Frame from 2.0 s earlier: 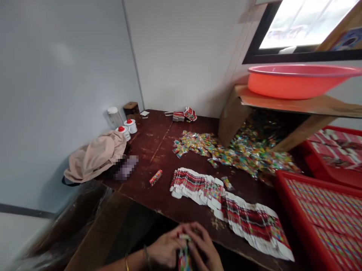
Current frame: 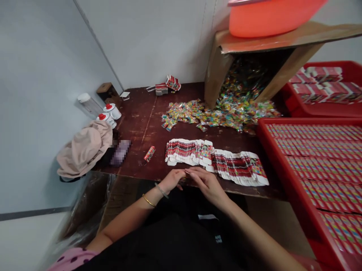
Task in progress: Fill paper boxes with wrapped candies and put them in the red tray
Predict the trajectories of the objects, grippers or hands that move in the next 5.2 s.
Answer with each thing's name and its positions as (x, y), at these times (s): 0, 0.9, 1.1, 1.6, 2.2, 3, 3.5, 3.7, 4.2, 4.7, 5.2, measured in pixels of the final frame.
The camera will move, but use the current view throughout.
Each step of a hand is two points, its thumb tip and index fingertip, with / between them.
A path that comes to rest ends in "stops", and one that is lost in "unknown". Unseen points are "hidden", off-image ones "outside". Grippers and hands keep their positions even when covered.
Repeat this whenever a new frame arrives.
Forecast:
small red printed paper box: (184, 180) (149, 151) (149, 148) (146, 150) stops
small red printed paper box: hidden hidden hidden (249, 164) (253, 156) (204, 180) (196, 189) (198, 191) (195, 219) (188, 218) (188, 219)
left hand: (188, 171)/(192, 176) (152, 152)/(148, 144) (152, 150)/(147, 143) (197, 184)/(200, 178) (234, 185)/(234, 166) (210, 191)/(212, 186) (209, 189)/(200, 190) (200, 183)/(195, 174) (195, 207)/(194, 209) (189, 203)/(199, 208) (190, 219)/(198, 212)
right hand: (190, 174)/(183, 171) (178, 185)/(175, 177) (194, 179)/(190, 173) (251, 174)/(249, 172) (250, 155)/(254, 157) (211, 180)/(208, 172) (203, 183)/(198, 181) (205, 185)/(209, 177) (204, 206)/(202, 207) (190, 201)/(190, 212) (192, 205)/(184, 206)

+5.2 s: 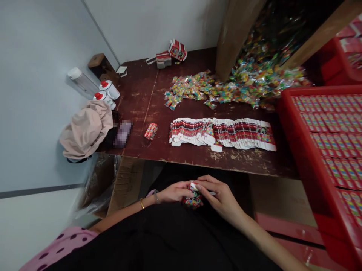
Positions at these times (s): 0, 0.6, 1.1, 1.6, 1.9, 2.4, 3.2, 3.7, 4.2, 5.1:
small red printed paper box: (193, 197) (184, 173) (185, 158) (185, 153) (189, 159) (191, 167) (182, 165) (151, 127) (146, 128) (146, 128)
small red printed paper box: hidden hidden hidden hidden hidden hidden hidden hidden (257, 131) (266, 133)
colorful candy in clear wrapper: hidden (207, 102) (206, 98) (185, 143) (191, 149) hidden hidden hidden hidden hidden
left hand: (196, 198)/(204, 190) (185, 166)/(186, 157) (189, 165)/(192, 159) (190, 162)/(189, 154) (198, 167)/(196, 161) (192, 162)/(197, 164) (188, 162)/(189, 160) (154, 129)/(149, 120) (181, 153)/(183, 145) (214, 171)/(216, 162)
right hand: (198, 185)/(190, 185) (192, 183)/(192, 165) (204, 105)/(202, 102) (193, 145)/(191, 143) (197, 153)/(190, 149) (194, 163)/(190, 159) (191, 160)/(184, 154) (190, 168)/(184, 161) (266, 144)/(261, 141) (252, 137)/(272, 126)

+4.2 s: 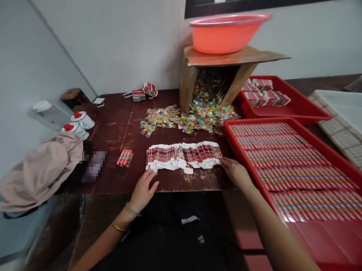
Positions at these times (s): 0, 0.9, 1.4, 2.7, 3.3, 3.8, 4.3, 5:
small red printed paper box: (215, 153) (218, 155) (172, 199) (174, 212) (180, 228) (175, 223) (164, 204) (158, 180)
left hand: (157, 181)/(158, 172) (186, 196)/(188, 186) (182, 201)/(181, 194) (172, 211)/(171, 204) (179, 222)/(185, 219) (169, 219)/(178, 219) (159, 195)/(161, 186) (162, 182)/(160, 173)
right hand: (223, 163)/(220, 160) (210, 160)/(220, 150) (180, 191)/(174, 182) (179, 209)/(180, 205) (178, 225)/(176, 224) (172, 214)/(169, 216) (172, 206)/(171, 195) (181, 132)/(182, 133)

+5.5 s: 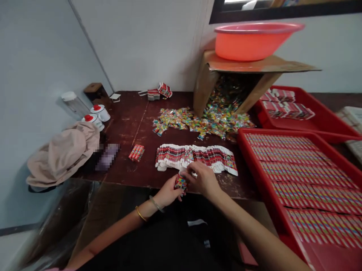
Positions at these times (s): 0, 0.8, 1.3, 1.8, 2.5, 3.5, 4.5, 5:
small red printed paper box: (181, 183) (184, 198) (180, 199) (172, 196) (170, 199) (167, 190) (133, 151) (133, 151)
colorful candy in clear wrapper: (186, 173) (196, 182) hidden hidden hidden hidden hidden hidden
left hand: (186, 192)/(187, 180) (181, 184)/(190, 200) (184, 189)/(188, 195) (177, 198)/(181, 196) (173, 200)/(177, 201) (173, 191)/(174, 186) (168, 169)/(170, 168) unknown
right hand: (184, 171)/(188, 173) (198, 189)/(192, 180) (187, 190)/(180, 189) (182, 190)/(176, 184) (177, 191)/(173, 192) (176, 188)/(171, 181) (232, 172)/(230, 161) (231, 169)/(232, 164)

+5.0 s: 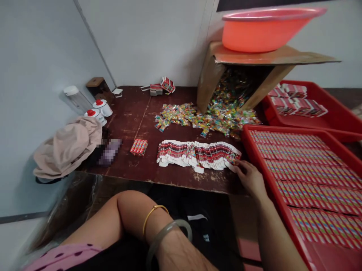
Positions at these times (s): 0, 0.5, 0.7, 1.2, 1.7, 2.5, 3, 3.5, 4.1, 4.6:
small red printed paper box: (234, 159) (234, 164) (183, 180) (177, 192) (183, 195) (182, 220) (178, 220) (174, 213) (183, 186) (177, 176)
colorful candy in clear wrapper: hidden hidden hidden hidden hidden hidden hidden (202, 134) (204, 129) (197, 149)
right hand: (234, 166)/(235, 162) (232, 163)/(233, 164) (198, 185)/(192, 178) (181, 191)/(180, 197) (190, 189)/(194, 185) (183, 213)/(181, 212) (178, 207)/(173, 209) (178, 212)/(176, 199) (201, 133)/(200, 133) (196, 146)/(197, 147)

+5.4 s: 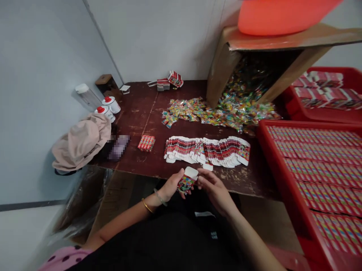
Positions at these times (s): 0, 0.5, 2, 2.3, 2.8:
small red printed paper box: (187, 183) (184, 185) (141, 142) stops
small red printed paper box: hidden hidden hidden (237, 150) (244, 158)
left hand: (185, 171)/(193, 182) (189, 177)/(194, 175) (142, 156)/(137, 148) (173, 162)/(174, 155) (202, 190)/(204, 184)
right hand: (199, 176)/(196, 171) (192, 178)/(185, 176) (216, 146)/(214, 143) (243, 162)/(242, 157) (248, 171)/(246, 169)

